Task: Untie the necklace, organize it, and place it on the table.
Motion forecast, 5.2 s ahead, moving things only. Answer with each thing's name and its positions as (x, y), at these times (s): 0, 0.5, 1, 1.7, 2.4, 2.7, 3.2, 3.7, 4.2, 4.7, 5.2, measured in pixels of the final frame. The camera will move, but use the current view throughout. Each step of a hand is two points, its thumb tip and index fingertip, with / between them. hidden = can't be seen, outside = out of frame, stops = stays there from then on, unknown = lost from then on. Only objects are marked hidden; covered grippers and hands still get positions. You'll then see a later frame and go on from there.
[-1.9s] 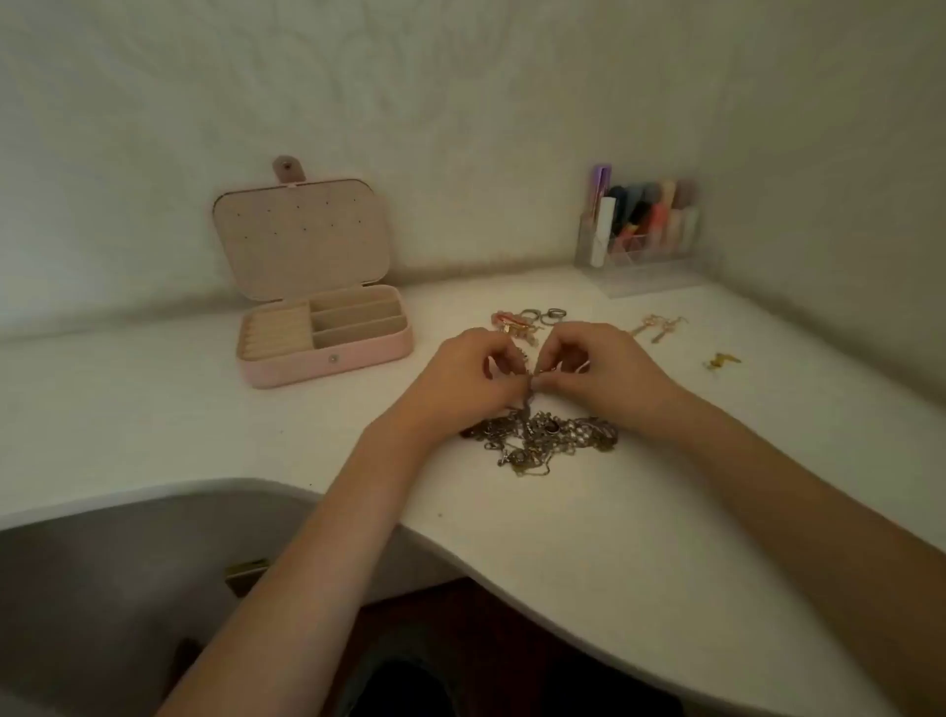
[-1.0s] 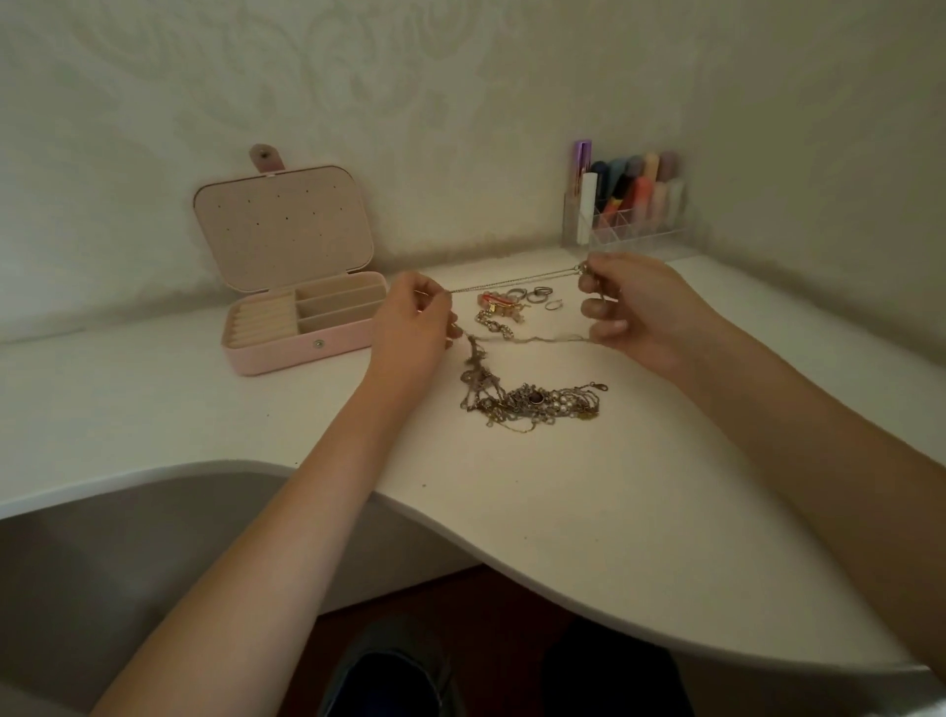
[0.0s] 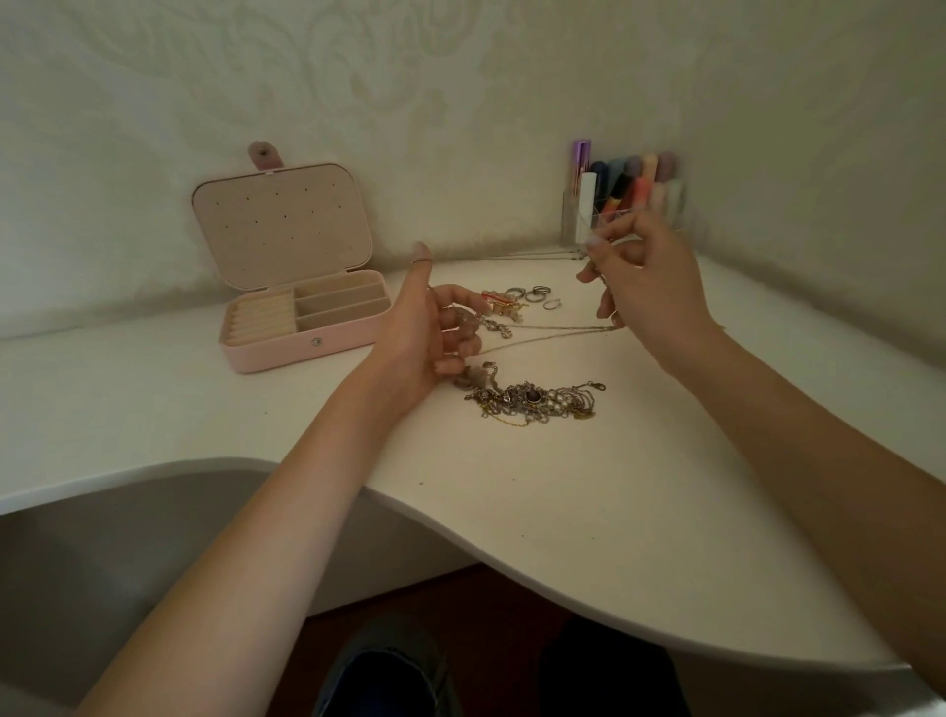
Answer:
silver chain necklace with pendant: (544, 318) (560, 326) (581, 291) (571, 308) (582, 301) (580, 328) (592, 311) (562, 356) (547, 352) (546, 341) (540, 354)
tangled bunch of chains: (525, 398) (506, 397) stops
left hand: (424, 242)/(486, 309) (468, 248)/(490, 323) (462, 254)/(496, 330) (467, 278)/(468, 312) (469, 290)/(475, 309) (476, 278)/(468, 313) (499, 310)/(503, 322) (477, 278)/(492, 300) (505, 296)/(517, 315) (481, 269)/(484, 305) (474, 260)/(508, 308)
right hand: (595, 233)/(597, 240) (626, 222)/(625, 227) (680, 227)/(676, 231) (652, 253)/(645, 248) (667, 219)/(671, 224) (608, 265)/(612, 282) (642, 240)/(670, 278) (556, 308)/(598, 342) (522, 288)/(522, 315) (543, 267)/(530, 292) (513, 302)/(503, 328)

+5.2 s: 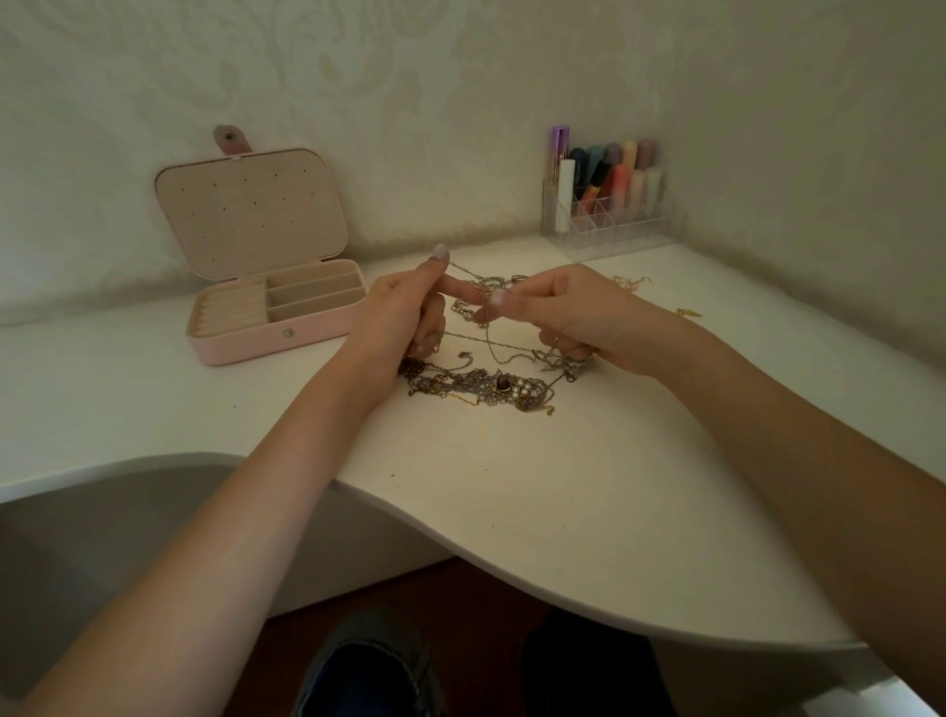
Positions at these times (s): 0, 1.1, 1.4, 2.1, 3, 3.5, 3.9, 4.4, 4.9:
left hand: (447, 248)/(483, 297) (441, 257)/(484, 288) (443, 266)/(436, 310) (448, 270)/(488, 300) (444, 254)/(462, 288) (470, 260)/(479, 295) (458, 256)/(467, 289) (453, 255)/(493, 294) (464, 259)/(497, 298)
right hand: (486, 291)/(478, 318) (491, 306)/(501, 334) (506, 288)/(537, 319) (523, 263)/(510, 295) (499, 278)/(469, 296) (483, 292)/(467, 317) (488, 304)/(495, 320) (520, 287)/(539, 298) (518, 255)/(520, 298)

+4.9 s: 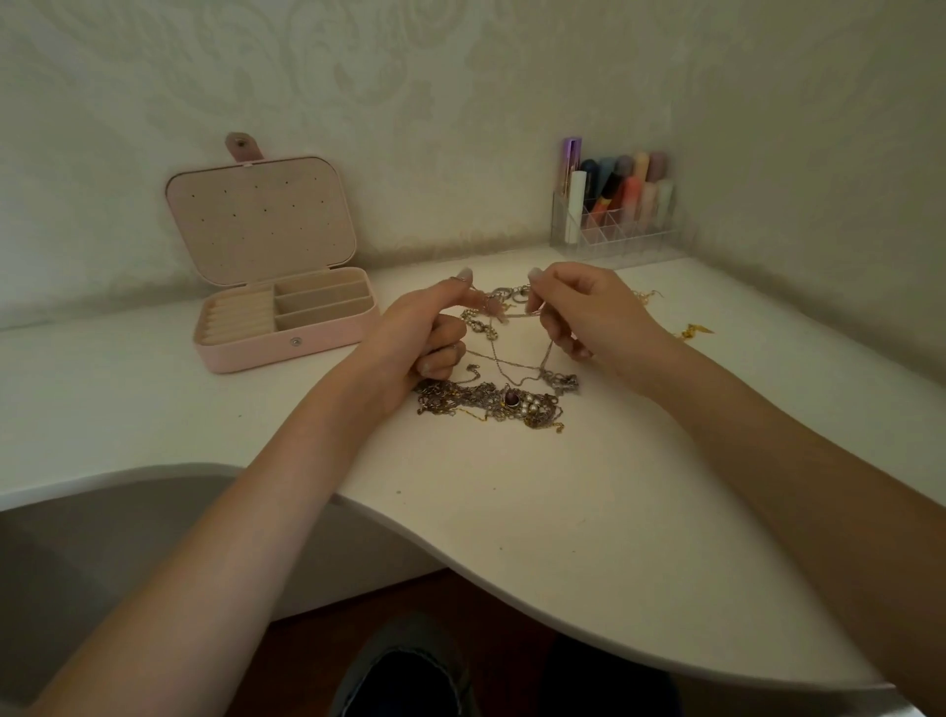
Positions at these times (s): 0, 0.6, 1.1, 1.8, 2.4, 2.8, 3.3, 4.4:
silver chain necklace with pendant: (525, 355) (529, 305) (571, 316) (588, 311) (578, 304) (587, 324) (587, 323) (615, 322)
tangled bunch of chains: (489, 402) (484, 399) (480, 397) (478, 397) (476, 394) (481, 393) (481, 393) (418, 397)
left hand: (474, 271)/(507, 311) (454, 275)/(451, 320) (443, 299)/(451, 336) (455, 314)/(465, 328) (384, 261)/(401, 280) (370, 255)/(383, 277) (482, 270)/(515, 253) (344, 377)/(392, 347)
right hand: (528, 268)/(530, 312) (580, 229)/(568, 258) (622, 204)/(609, 240) (630, 204)/(617, 239) (620, 226)/(612, 256) (643, 216)/(628, 243) (604, 197)/(595, 233) (656, 162)/(644, 198)

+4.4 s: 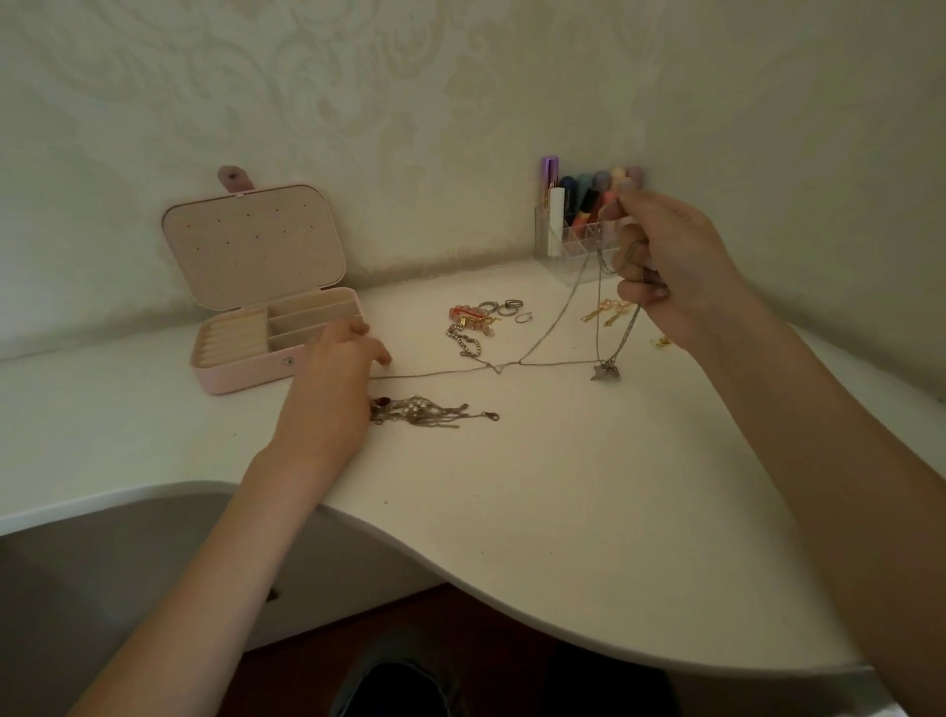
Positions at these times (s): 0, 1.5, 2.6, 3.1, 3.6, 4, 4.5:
silver chain necklace with pendant: (591, 333) (600, 345) (585, 352) (530, 364) (521, 334) (513, 317) (538, 354)
tangled bunch of chains: (406, 411) (407, 414) (386, 402) stops
left hand: (335, 394)/(382, 363) (408, 360)/(383, 362) (579, 302)/(560, 287) (506, 246)/(521, 260) (449, 221)/(465, 231) (431, 232)/(447, 241) (523, 273)/(516, 295)
right hand: (621, 182)/(611, 216) (592, 200)/(583, 232) (543, 222)/(540, 260) (534, 322)/(543, 315) (576, 374)/(559, 343) (590, 340)/(567, 330) (585, 327)/(558, 291)

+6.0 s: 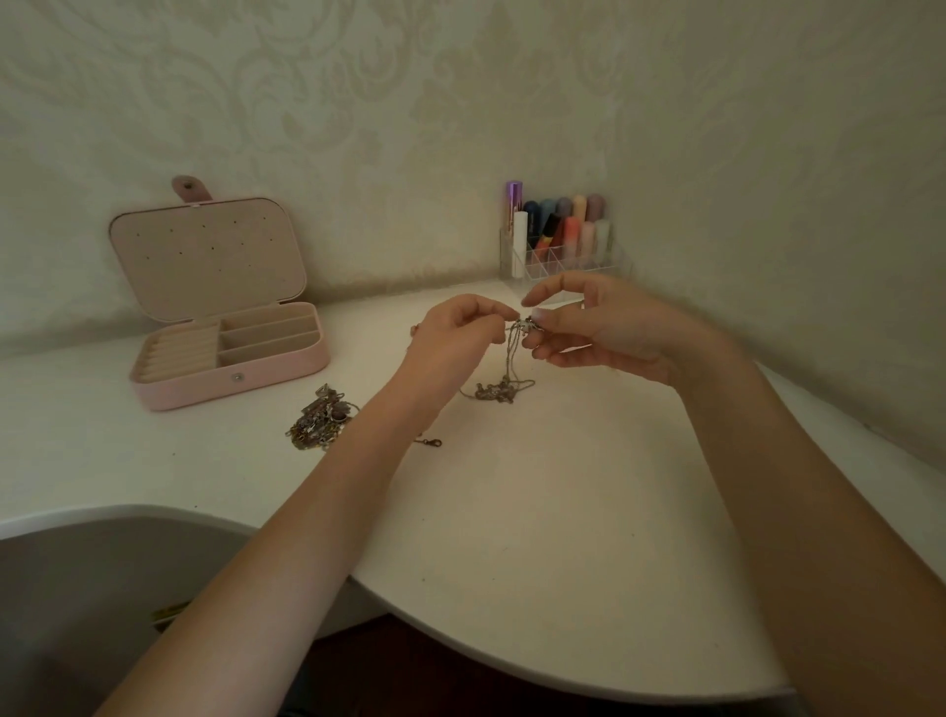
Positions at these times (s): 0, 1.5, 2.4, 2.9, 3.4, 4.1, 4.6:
silver chain necklace with pendant: (510, 362) (516, 365) (516, 364) (549, 324) (570, 326) stops
left hand: (500, 326)/(519, 319) (506, 331)/(507, 309) (516, 326)/(516, 324) (501, 354)/(510, 350) (456, 302)/(477, 321) (491, 332)/(497, 342) (469, 321)/(487, 327)
right hand: (527, 317)/(518, 307) (524, 308)/(513, 292) (520, 297)/(525, 287) (604, 252)/(611, 242) (676, 262)/(672, 251) (678, 280)/(694, 271) (673, 296)/(686, 291)

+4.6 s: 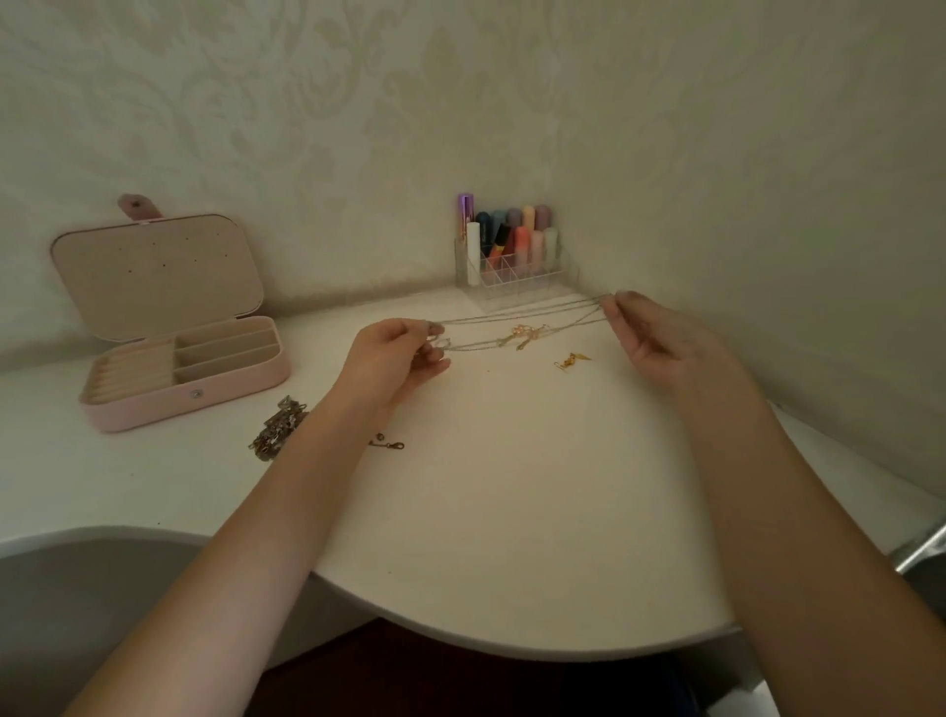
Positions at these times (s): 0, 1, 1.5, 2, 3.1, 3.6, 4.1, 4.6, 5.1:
silver chain necklace with pendant: (520, 325) (520, 386) (518, 388) (528, 381) (535, 376) (535, 366) (544, 364) stops
tangled bunch of chains: (279, 430) (279, 430) (279, 430) (279, 430) (279, 430) (279, 430) (311, 438) (287, 431) (289, 432)
small yellow-gold earrings: (572, 359) (572, 359) (554, 339) stops
left hand: (427, 328)/(443, 334) (438, 358)/(423, 344) (444, 359)/(428, 346) (437, 365)/(424, 366) (462, 371)/(460, 343) (480, 385)/(455, 329) (311, 414)/(322, 396) (292, 335)/(297, 339) (308, 355)/(306, 316)
right hand: (611, 299)/(622, 294) (601, 328)/(581, 330) (590, 353)/(555, 315) (618, 347)/(611, 316) (584, 330)/(606, 333) (585, 319)/(595, 300) (351, 393)/(336, 374) (303, 344)/(303, 365) (310, 353)/(300, 344)

